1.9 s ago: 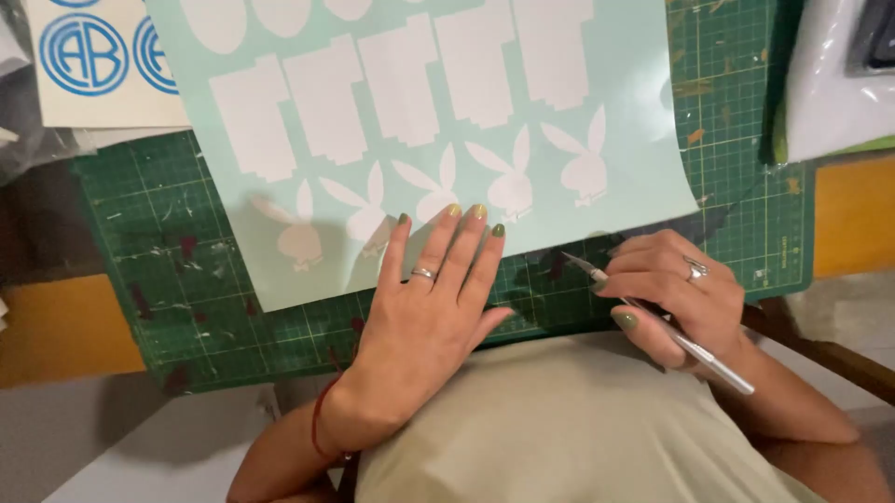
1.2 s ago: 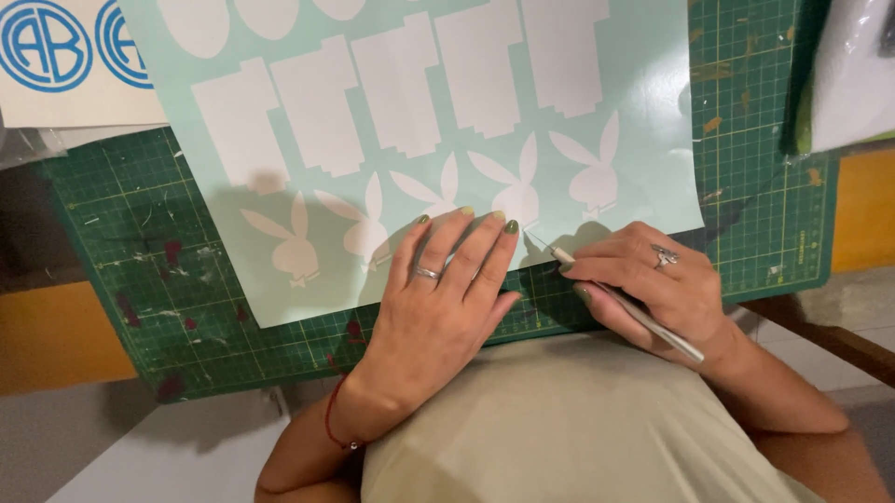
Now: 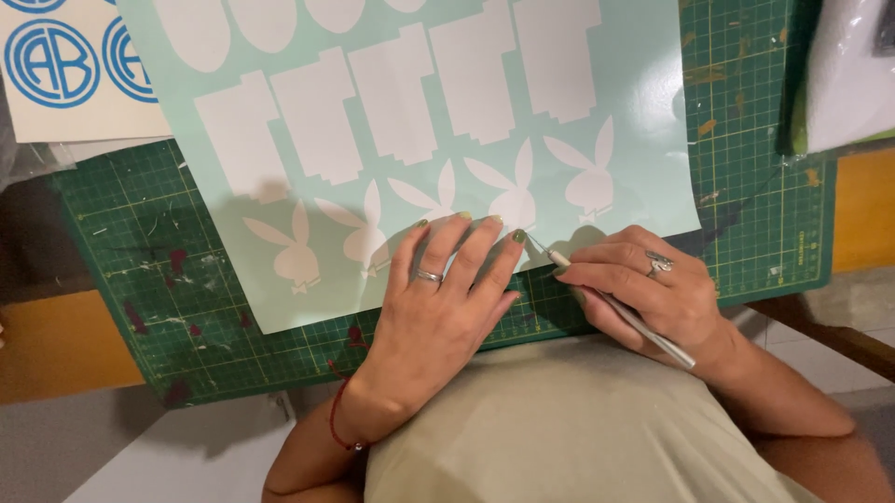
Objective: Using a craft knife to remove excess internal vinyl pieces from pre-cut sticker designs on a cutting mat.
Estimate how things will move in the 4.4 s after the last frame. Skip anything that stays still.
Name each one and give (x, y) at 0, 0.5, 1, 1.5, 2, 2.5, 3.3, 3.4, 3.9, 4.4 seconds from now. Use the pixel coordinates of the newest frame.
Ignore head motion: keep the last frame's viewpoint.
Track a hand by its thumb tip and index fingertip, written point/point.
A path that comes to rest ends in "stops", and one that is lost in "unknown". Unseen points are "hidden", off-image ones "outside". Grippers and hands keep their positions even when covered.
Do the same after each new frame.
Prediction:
silver craft knife: (610, 299) (618, 297) (618, 300) (608, 303) (598, 300) (605, 300) (607, 300) (606, 300) (598, 301) (659, 315)
right hand: (582, 278)/(567, 273) (598, 273)/(575, 271) (595, 274)/(574, 274) (585, 294)/(573, 273) (583, 290)/(565, 273) (587, 288)/(572, 272) (592, 286)/(573, 271) (590, 285)/(572, 270) (580, 291)/(566, 274) (646, 290)/(624, 287)

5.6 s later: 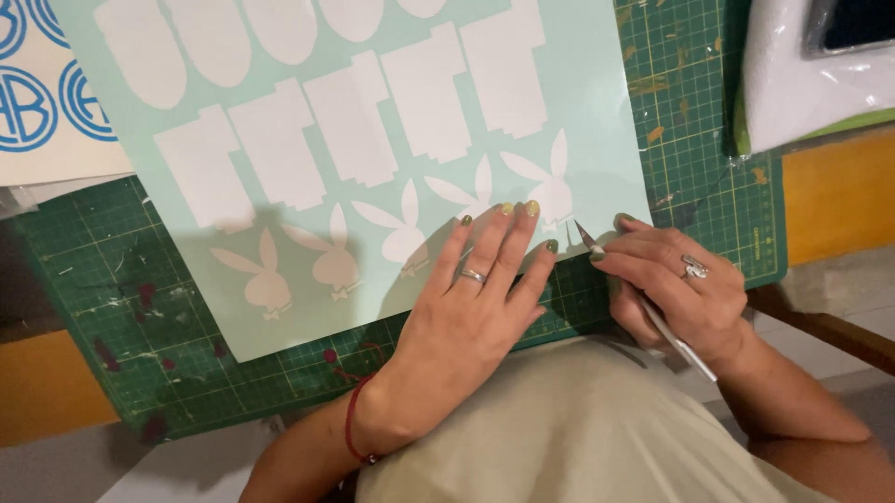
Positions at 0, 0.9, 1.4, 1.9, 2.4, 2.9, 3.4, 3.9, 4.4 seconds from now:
silver craft knife: (645, 300) (641, 298) (648, 315) (535, 347) (519, 329) (519, 329) (519, 328) (526, 334) (473, 347)
mint green sheet of white vinyl stickers: (380, 154) (380, 154) (393, 161) (415, 174) stops
left hand: (543, 301)/(545, 249) (537, 303)/(544, 251) (469, 411)/(458, 387) (439, 364)/(422, 333) (438, 354)/(424, 331) (440, 351)/(425, 332) (438, 349)/(426, 329) (429, 366)/(419, 344) (398, 380)/(381, 352)
right hand: (626, 267)/(602, 258) (620, 261)/(599, 255) (641, 270)/(604, 278) (495, 315)/(487, 323) (491, 307)/(474, 300) (490, 306)/(473, 302) (489, 308)/(472, 302) (493, 312)/(475, 311) (450, 325)/(422, 320)

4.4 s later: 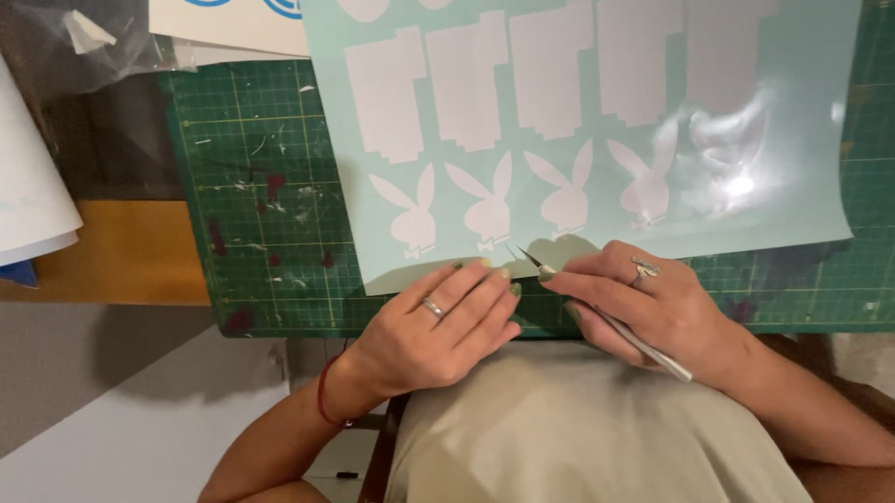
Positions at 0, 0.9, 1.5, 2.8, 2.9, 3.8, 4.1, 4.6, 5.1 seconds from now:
silver craft knife: (606, 314) (578, 305) (582, 306) (584, 307) (585, 308) (593, 307) (623, 310) (638, 301) (647, 288)
left hand: (526, 328)/(510, 297) (498, 301)/(480, 277) (504, 286)/(487, 257) (506, 279)/(489, 253) (504, 280)/(489, 253) (492, 278)/(486, 256) (515, 287)/(500, 247) (518, 298)/(505, 247) (396, 265)/(382, 236)
right hand: (579, 288)/(558, 276) (558, 287)/(522, 279) (555, 299)/(524, 280) (568, 274)/(539, 271) (576, 273)/(541, 271) (594, 265)/(547, 267) (608, 275)/(575, 283) (609, 280)/(591, 273) (615, 266)/(601, 257)

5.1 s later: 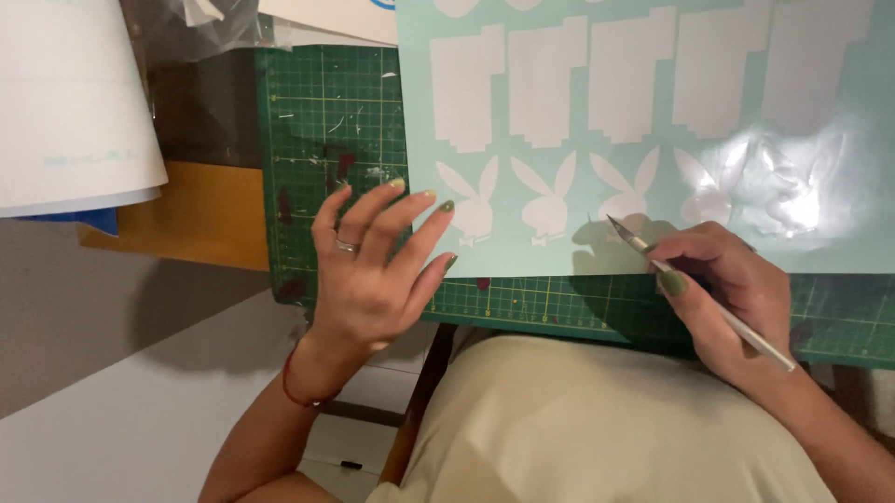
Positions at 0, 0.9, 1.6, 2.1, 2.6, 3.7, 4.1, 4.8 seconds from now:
silver craft knife: (702, 293) (703, 293) (708, 289) (706, 290) (755, 309) (768, 297) (736, 302) outside
mint green sheet of white vinyl stickers: (650, 131) (650, 131) (650, 131) (650, 131) (650, 131) (638, 116) (639, 127) (629, 130)
left hand: (453, 245)/(445, 215) (485, 264)/(475, 249) (446, 241)/(453, 227) (477, 268)/(481, 243) (492, 267)/(485, 193) (685, 257)/(710, 139) (678, 258)/(708, 138) (672, 286)/(713, 175)
right hand: (671, 268)/(656, 259) (669, 270)/(655, 257) (671, 268)/(658, 257) (669, 271)/(658, 258) (729, 285)/(701, 289) (720, 303)/(752, 294) (729, 287)/(729, 284) outside/(854, 313)

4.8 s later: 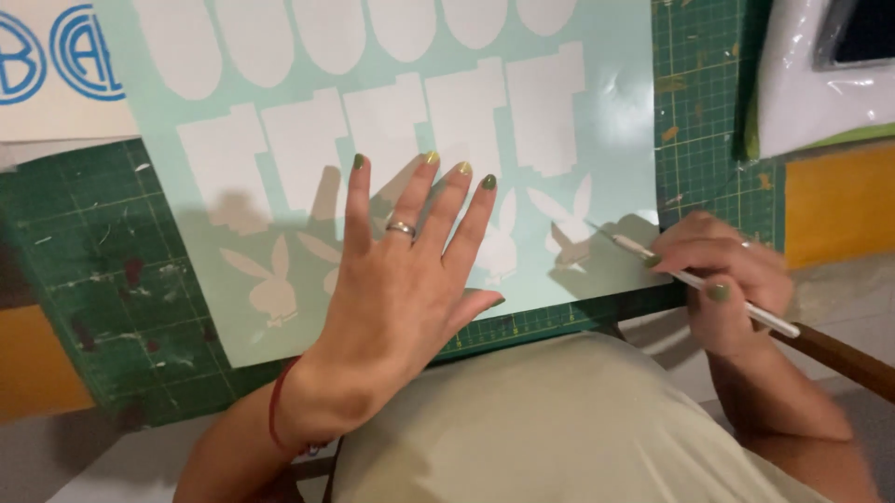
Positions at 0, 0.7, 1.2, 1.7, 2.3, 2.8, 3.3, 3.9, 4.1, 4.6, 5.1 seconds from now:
silver craft knife: (694, 281) (686, 277) (673, 276) (667, 272) (670, 271) (718, 244) (654, 278) (498, 254) (487, 252) (506, 250) (508, 240)
mint green sheet of white vinyl stickers: (399, 161) (393, 160) (385, 169) (383, 171) (384, 169) (388, 156) (416, 154) (448, 153) (443, 150) (439, 157) (429, 162)
left hand: (501, 292)/(489, 182) (553, 277)/(536, 161) (550, 278)/(536, 163) (552, 277)/(533, 162) (553, 277)/(535, 164) (546, 300)/(555, 172) (271, 285)/(174, 229) (273, 315)/(206, 246) (230, 343)/(192, 275) (114, 328)/(214, 248) (231, 319)/(225, 231)
right hand: (714, 279)/(661, 267) (674, 255)/(657, 274) (658, 257)/(645, 268) (647, 259)/(639, 268) (648, 257)/(639, 268) (724, 229)/(699, 237) (622, 302)/(616, 266) (472, 329)/(466, 253) (463, 324)/(457, 255) (478, 311)/(478, 249) (477, 313)/(478, 237)

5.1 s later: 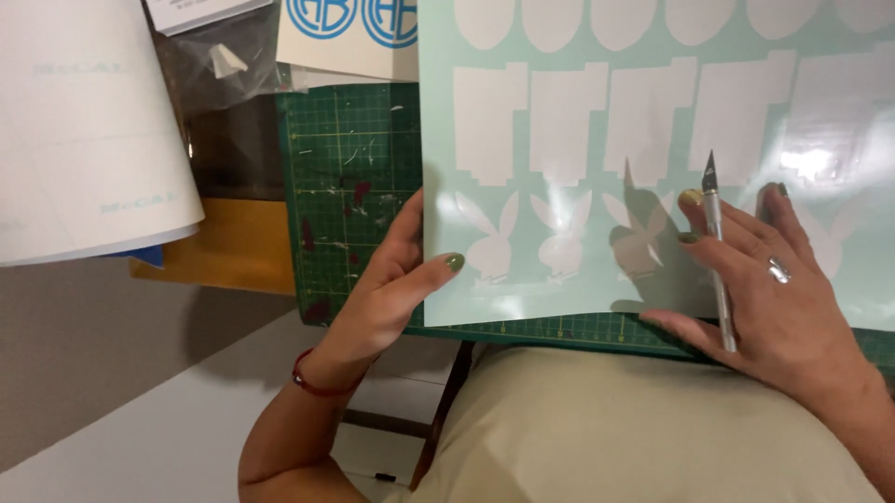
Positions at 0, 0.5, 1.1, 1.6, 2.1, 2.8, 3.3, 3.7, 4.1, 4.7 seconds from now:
silver craft knife: (720, 251) (715, 249) (714, 254) (713, 254) (711, 254) (708, 255) (655, 315) (599, 267) (591, 265) (589, 260)
mint green sheet of white vinyl stickers: (657, 156) (658, 155) (653, 156) (650, 159) (646, 158) (650, 158) (652, 155) (637, 158) stops
left hand: (451, 257)/(451, 182) (468, 274)/(454, 176) (458, 266)/(453, 179) (457, 265)/(448, 183) (460, 265)/(440, 177) (476, 260)/(420, 164) (472, 262)/(421, 166) (461, 261)/(418, 163) (463, 261)/(418, 164) (455, 255)/(413, 163)
right hand: (652, 317)/(690, 241) (648, 309)/(687, 235) (644, 314)/(686, 238) (644, 313)/(686, 238) (643, 312)/(685, 241) (641, 313)/(681, 242) (639, 362)/(608, 275) (607, 261)/(585, 267) (592, 269)/(570, 269) (588, 262)/(566, 267)

